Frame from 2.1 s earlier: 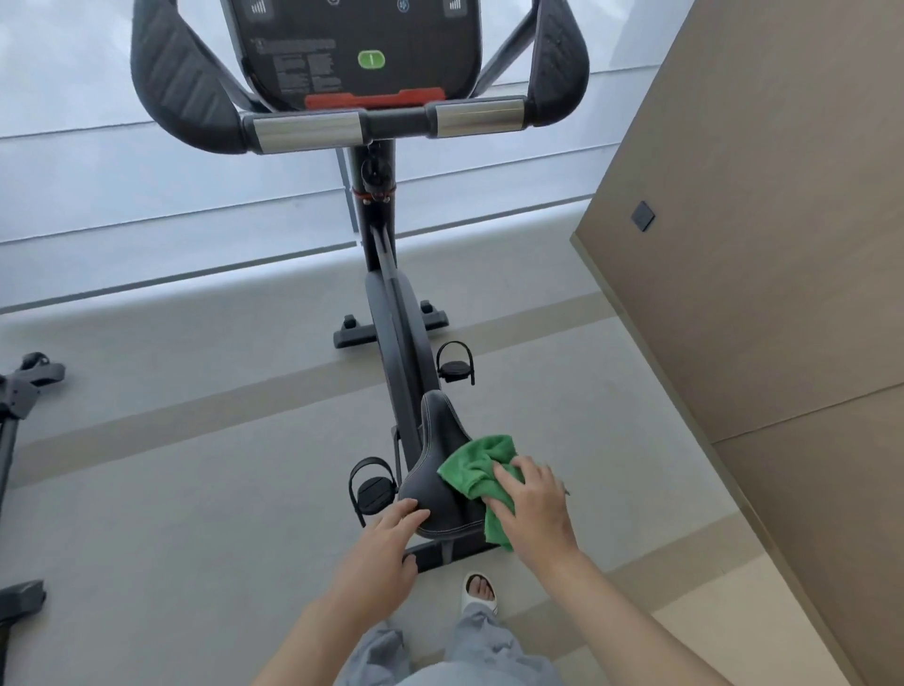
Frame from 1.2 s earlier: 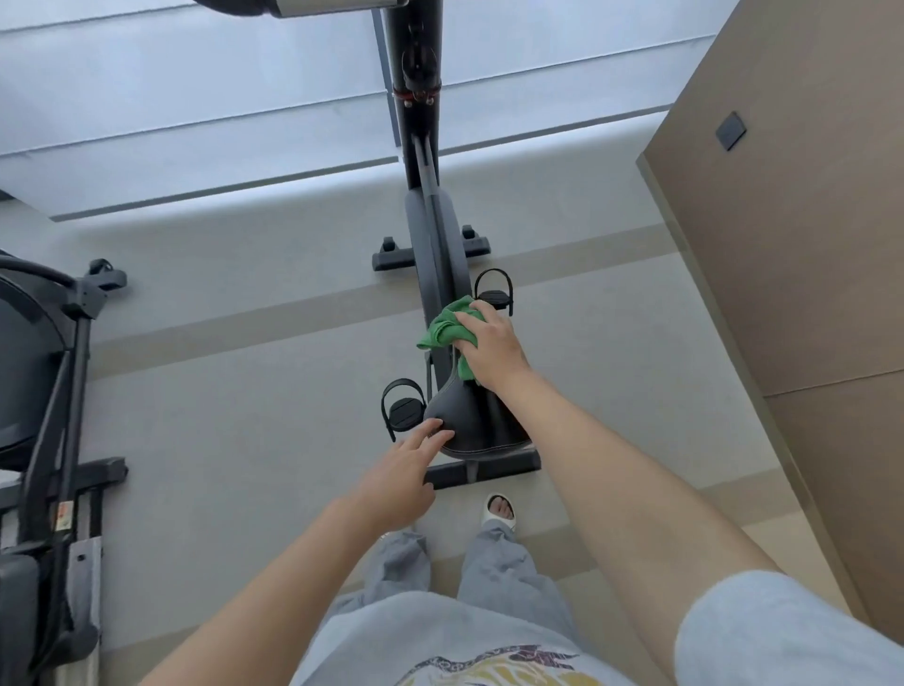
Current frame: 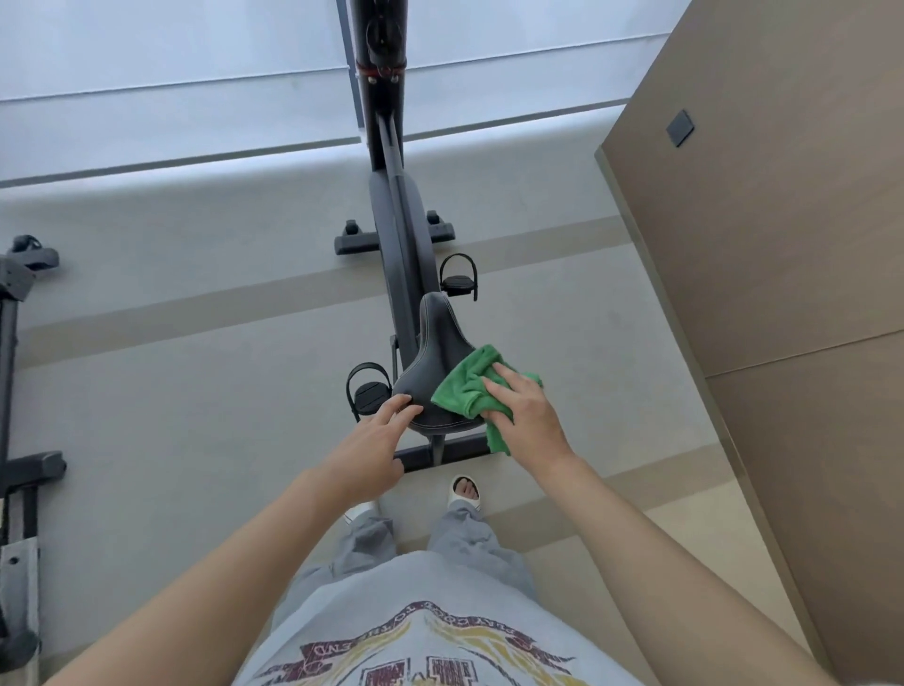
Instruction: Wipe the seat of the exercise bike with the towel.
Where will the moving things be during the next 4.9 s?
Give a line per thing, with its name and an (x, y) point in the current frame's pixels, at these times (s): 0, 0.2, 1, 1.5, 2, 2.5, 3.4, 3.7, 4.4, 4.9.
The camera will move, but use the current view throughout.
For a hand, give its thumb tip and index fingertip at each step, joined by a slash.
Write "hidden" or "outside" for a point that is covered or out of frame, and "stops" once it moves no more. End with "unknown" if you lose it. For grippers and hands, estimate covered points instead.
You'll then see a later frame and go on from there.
green towel: (479, 389) (468, 378) (460, 375) (455, 367) (421, 369) (444, 395) (464, 404) (464, 392) (472, 390) (458, 326)
left hand: (391, 460)/(417, 404) (388, 459)/(417, 404) (384, 464)/(417, 404) (386, 459)/(416, 406) (333, 436)/(352, 394) (353, 437)/(373, 398) (374, 434)/(397, 396) (392, 447)/(418, 404) (392, 453)/(423, 411) (390, 458)/(424, 414)
right hand: (487, 414)/(483, 381) (466, 397)/(466, 365) (461, 398)/(455, 368) (459, 390)/(454, 359) (395, 396)/(391, 369) (449, 431)/(433, 400) (479, 429)/(461, 401) (477, 409)/(461, 386) (473, 415)/(474, 383) (466, 337)/(463, 327)

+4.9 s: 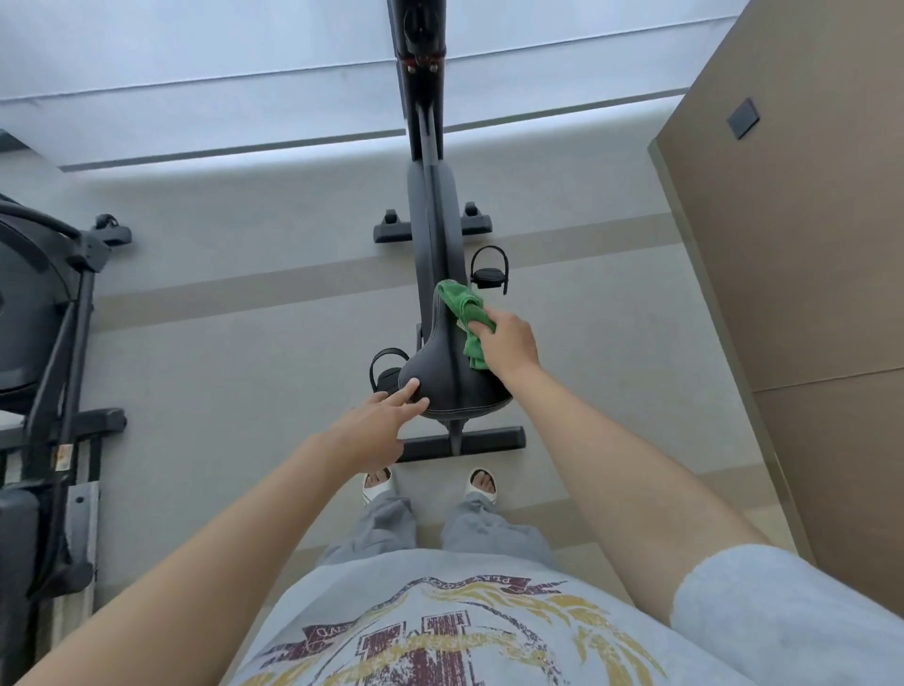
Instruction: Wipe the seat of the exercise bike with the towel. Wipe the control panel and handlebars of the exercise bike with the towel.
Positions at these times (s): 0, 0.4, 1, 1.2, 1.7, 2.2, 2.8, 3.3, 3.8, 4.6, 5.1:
green towel: (468, 314) (474, 382) (366, 344) (280, 338) outside outside outside outside outside outside outside
left hand: (389, 437)/(427, 398) (402, 435)/(423, 399) (353, 387)/(342, 334) (263, 370)/(252, 328) outside outside outside outside outside outside outside
right hand: (474, 325)/(473, 316) (490, 399)/(477, 377) (384, 356)/(375, 322) (297, 355)/(288, 313) (40, 373)/(1, 307) outside outside outside outside outside outside

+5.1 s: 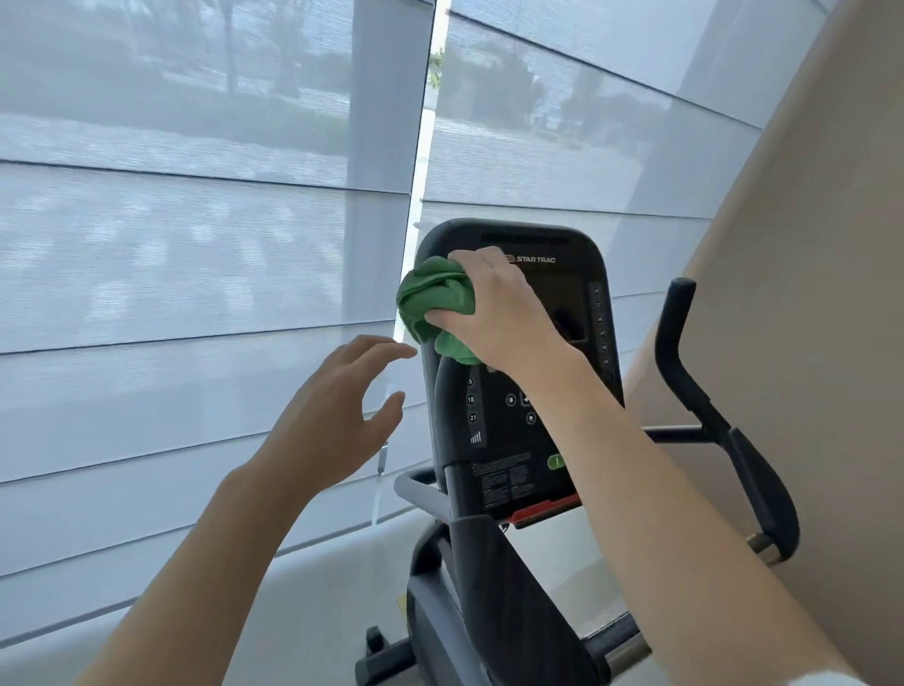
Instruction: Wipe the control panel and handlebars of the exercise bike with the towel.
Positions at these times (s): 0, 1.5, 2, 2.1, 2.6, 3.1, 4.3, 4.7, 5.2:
green towel: (441, 301) (439, 301) (455, 306) (443, 310) (446, 293) (436, 284) (422, 414) (418, 408) (430, 500)
left hand: (397, 394)/(412, 352) (451, 474)/(451, 421) (454, 501)/(445, 429) (452, 500)/(443, 431) (451, 500)/(444, 432) (451, 499)/(446, 436) (397, 494)/(412, 464) (399, 496)/(418, 467) (379, 492)/(395, 472)
right hand: (432, 313)/(450, 268) (410, 278)/(449, 297) (431, 292)/(454, 283) (428, 294)/(456, 289) (429, 283)/(454, 286) (421, 270)/(439, 278) (439, 415)/(429, 386) (407, 431)/(419, 396) (430, 513)/(429, 483)

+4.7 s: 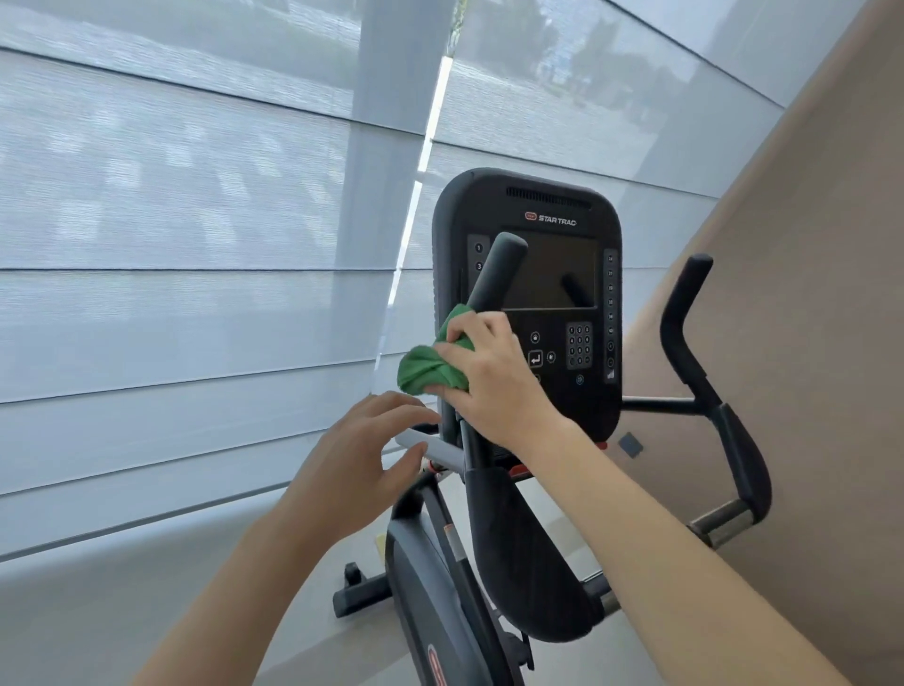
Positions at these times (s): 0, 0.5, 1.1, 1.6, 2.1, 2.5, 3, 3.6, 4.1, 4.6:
green towel: (439, 362) (450, 451) (469, 432) (555, 311) (512, 299) (503, 391) (513, 332) (511, 344) (488, 438) (544, 472)
left hand: (421, 445)/(442, 419) (403, 440)/(421, 422) (426, 434)/(453, 439) (441, 379)/(472, 356) (488, 312)/(532, 236) (482, 339)/(531, 241) (470, 328)/(524, 238) (469, 329)/(525, 240) (468, 330)/(522, 243) (444, 431)/(485, 388)
right hand: (429, 383)/(440, 350) (450, 464)/(450, 435) (456, 465)/(446, 429) (547, 323)/(567, 284) (523, 312)/(534, 264) (517, 383)/(499, 339) (520, 317)/(517, 273) (521, 329)/(519, 279) (508, 442)/(469, 401) (558, 475)/(544, 425)

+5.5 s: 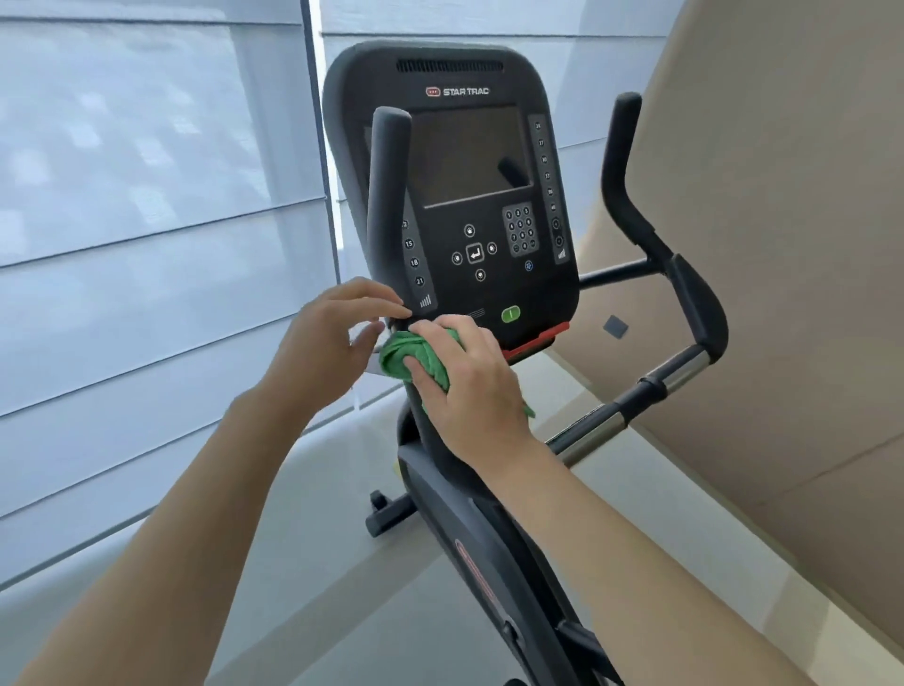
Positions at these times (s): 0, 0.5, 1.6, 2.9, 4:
green towel: (428, 362) (442, 373) (481, 416) (485, 476) (511, 444)
left hand: (377, 329)/(407, 317) (411, 319)/(432, 323) (413, 353)/(422, 333) (410, 360)/(427, 338) (456, 439)/(461, 392)
right hand: (416, 360)/(420, 327) (430, 377)/(425, 340) (407, 368)/(428, 357) (460, 483)/(471, 457) (497, 436)/(511, 417)

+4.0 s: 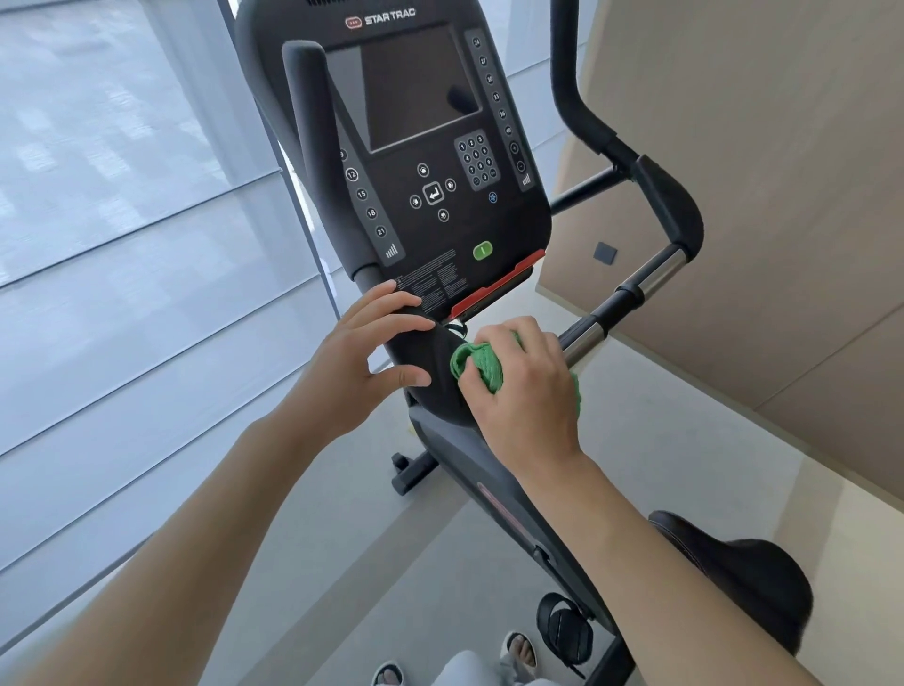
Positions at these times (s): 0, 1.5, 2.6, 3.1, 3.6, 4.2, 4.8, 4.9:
green towel: (487, 368) (415, 306) (531, 379) (589, 300) (535, 349) (589, 296) (560, 346) (563, 341)
left hand: (430, 371)/(430, 326) (397, 374)/(384, 298) (496, 339)/(527, 313) (491, 334)/(498, 347) (484, 340)/(500, 317) (491, 336)/(494, 351) (535, 321)/(545, 329) (556, 329)/(563, 326)
right hand: (472, 362)/(484, 343) (383, 291)/(411, 295) (513, 379)/(521, 345) (580, 292)/(584, 289) (516, 340)/(523, 339) (583, 282)/(584, 289) (538, 326)/(546, 335) (541, 321)/(551, 328)

